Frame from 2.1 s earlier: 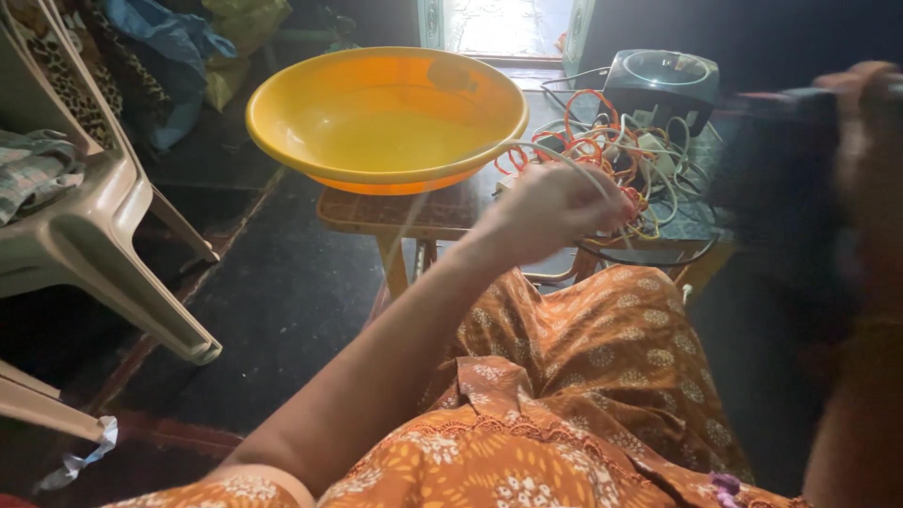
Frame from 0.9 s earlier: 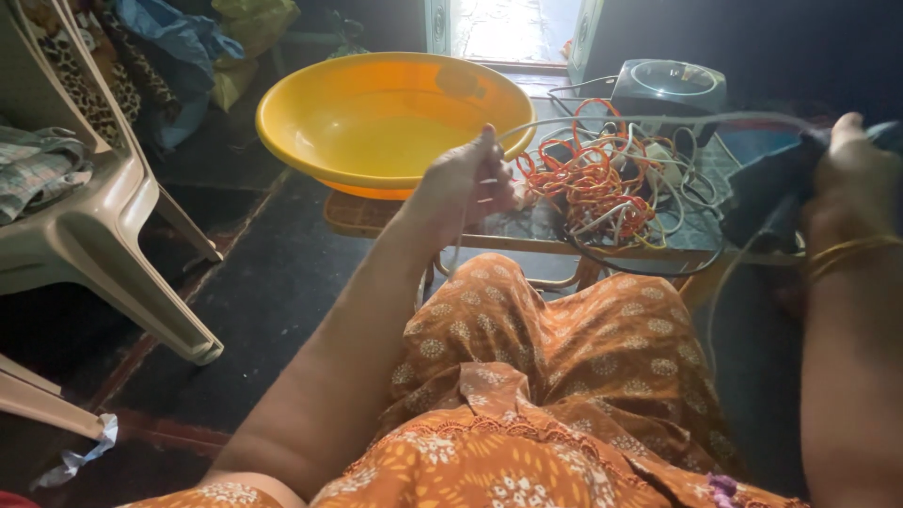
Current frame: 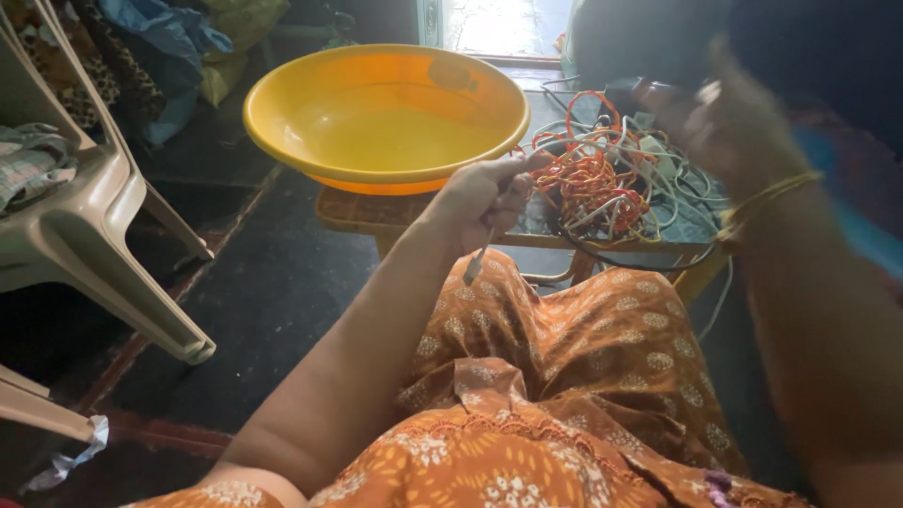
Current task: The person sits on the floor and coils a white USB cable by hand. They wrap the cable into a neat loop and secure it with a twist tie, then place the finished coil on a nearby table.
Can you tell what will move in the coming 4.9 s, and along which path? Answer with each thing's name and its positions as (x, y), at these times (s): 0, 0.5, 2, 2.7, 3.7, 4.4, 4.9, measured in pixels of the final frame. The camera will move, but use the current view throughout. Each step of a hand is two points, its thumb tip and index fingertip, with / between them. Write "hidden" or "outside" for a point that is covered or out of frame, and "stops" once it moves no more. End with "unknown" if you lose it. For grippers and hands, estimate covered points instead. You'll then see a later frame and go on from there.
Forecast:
white USB cable: (529, 169) (555, 176) (528, 219) (558, 229) (524, 204) (525, 204) (530, 222)
dark cloth: (642, 49) (569, 117) stops
left hand: (519, 162)/(547, 157) (548, 165)/(559, 176) (524, 165)/(528, 163) (561, 204)/(573, 243) (512, 158)/(533, 169) (509, 157)/(540, 154) (536, 189)/(546, 195)
right hand: (712, 41)/(667, 66) (576, 162)/(570, 156) (558, 251)/(547, 227) (591, 225)/(582, 208) (567, 223)/(551, 217) (548, 260)/(537, 244) (566, 266)/(552, 247)

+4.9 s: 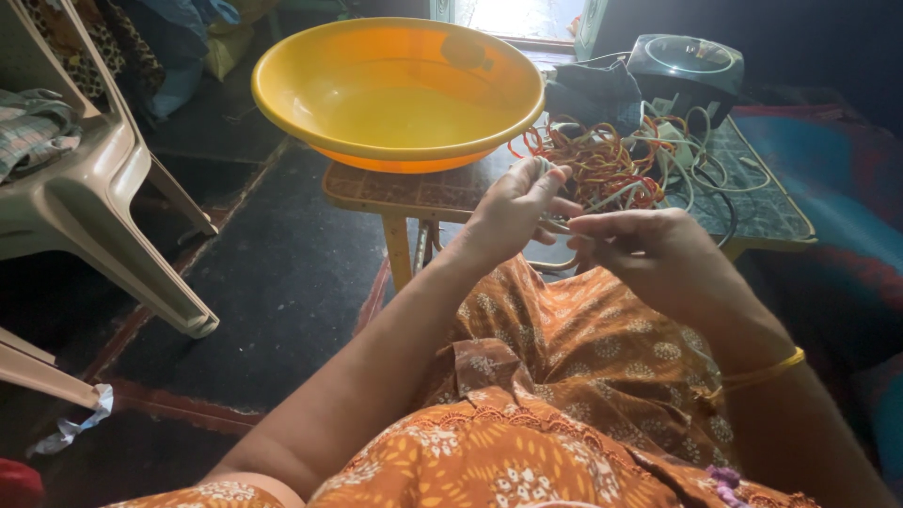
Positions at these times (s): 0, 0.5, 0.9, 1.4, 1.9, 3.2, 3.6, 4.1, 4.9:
white USB cable: (550, 205) (584, 212) (584, 219) (585, 217) (557, 187) (541, 180) (558, 199) (594, 250) (583, 239)
left hand: (558, 171)/(566, 177) (587, 212)/(591, 235) (587, 197)/(589, 249) (576, 180)/(573, 229) (543, 144)/(567, 172) (534, 151)/(553, 144) (563, 188)/(573, 198) (605, 226)/(610, 269) (578, 197)/(579, 238)
right hand: (587, 252)/(573, 231) (607, 232)/(601, 217) (602, 226)/(590, 211) (610, 212)/(594, 208) (601, 219)/(582, 221) (580, 259)/(570, 228) (607, 251)/(589, 226) (626, 246)/(619, 229) (624, 227)/(605, 218)

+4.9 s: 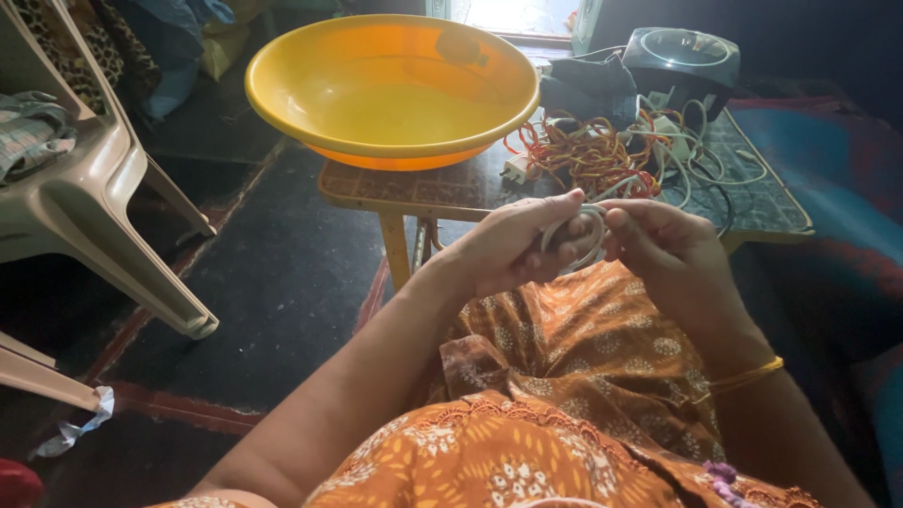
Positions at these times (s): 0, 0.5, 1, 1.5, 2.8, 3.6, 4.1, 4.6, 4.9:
white USB cable: (576, 234) (562, 202) (549, 194) (550, 180) (601, 237) (560, 182) (544, 169) (532, 172) (524, 163)
left hand: (570, 192)/(571, 233) (544, 155)/(559, 189) (536, 150)/(573, 162) (569, 168)/(571, 160) (598, 201)/(589, 260) (521, 135)/(567, 163) (500, 125)/(528, 151) (503, 137)/(532, 141) (531, 150)/(547, 140)
right hand: (616, 221)/(597, 212) (611, 220)/(592, 205) (572, 251)/(565, 217) (580, 259)/(573, 239) (616, 228)/(607, 216) (621, 212)/(605, 201) (606, 226)/(592, 210) (579, 246)/(572, 213) (571, 254)/(560, 223)

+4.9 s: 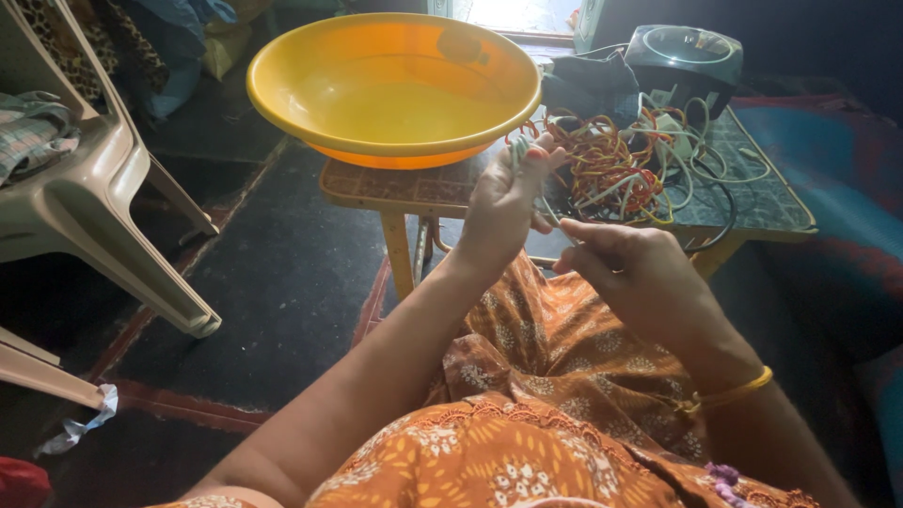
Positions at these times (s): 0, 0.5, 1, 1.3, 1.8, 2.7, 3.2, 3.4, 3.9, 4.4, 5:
white USB cable: (525, 162) (569, 187) (590, 248) (590, 247) (596, 247) (577, 195) (557, 177) (562, 169) (606, 170) (621, 189) (610, 183)
left hand: (533, 149)/(548, 140) (584, 194)/(580, 193) (606, 202)/(609, 262) (607, 201)/(608, 268) (595, 202)/(630, 248) (548, 148)/(576, 187) (531, 138)/(567, 162) (545, 130)/(586, 139) (623, 178)/(599, 188) (609, 169)/(602, 211) (597, 142)/(600, 180)
right hand: (572, 254)/(561, 223) (587, 262)/(580, 241) (621, 248)/(620, 230) (627, 245)/(627, 229) (656, 210)/(661, 197) (643, 206)/(636, 192) (601, 236)/(590, 216) (590, 246)/(579, 231) (612, 249)/(600, 242) (663, 201)/(655, 180) (695, 189)/(716, 144)

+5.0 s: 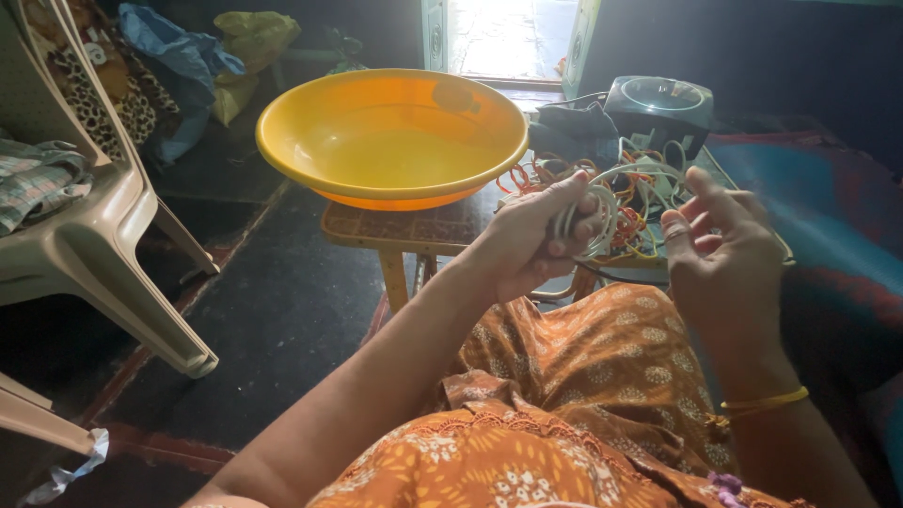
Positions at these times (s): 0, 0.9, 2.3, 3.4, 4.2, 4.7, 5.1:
white USB cable: (590, 212) (567, 205) (621, 243) stops
left hand: (576, 175)/(580, 209) (554, 157)/(590, 162) (618, 208)/(631, 261) (610, 204)/(615, 253) (619, 235)/(599, 216) (618, 228)/(616, 201) (616, 232)/(603, 215)
right hand: (667, 216)/(683, 176) (577, 276)/(562, 278) (645, 209)/(629, 219) (603, 255)/(603, 196) (628, 229)/(627, 205) (628, 226)/(635, 201) (630, 224)/(639, 202)

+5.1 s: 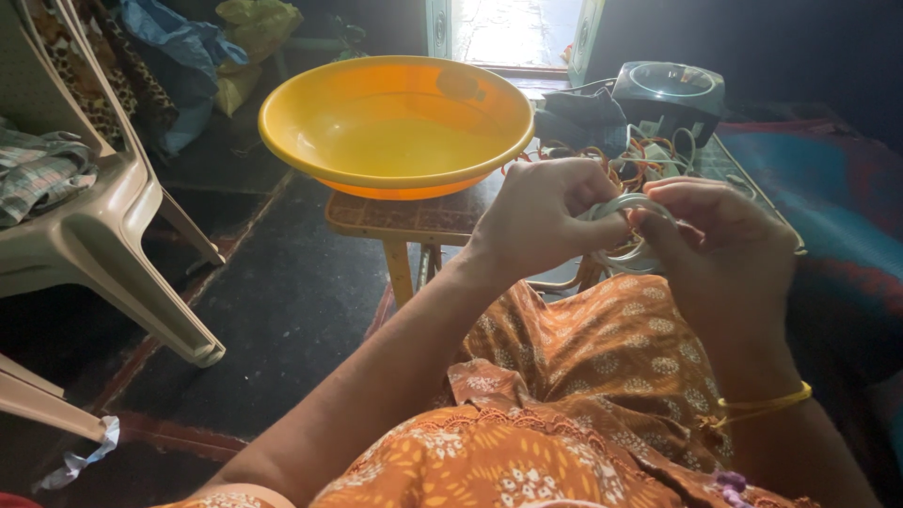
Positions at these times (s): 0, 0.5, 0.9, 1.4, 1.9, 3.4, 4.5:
white USB cable: (628, 230) (616, 231) (613, 220) (591, 217) (593, 215) (598, 196) (606, 193)
left hand: (625, 222)/(612, 204) (610, 220)/(599, 199) (608, 209)/(603, 187) (583, 205)/(572, 201) (586, 207)/(567, 171) (584, 162)/(585, 157) (580, 187)/(570, 179)
right hand: (639, 213)/(649, 191) (628, 217)/(624, 197) (625, 208)/(621, 197) (593, 198)/(589, 185) (598, 194)/(591, 179) (618, 174)/(604, 161) (626, 174)/(626, 155)

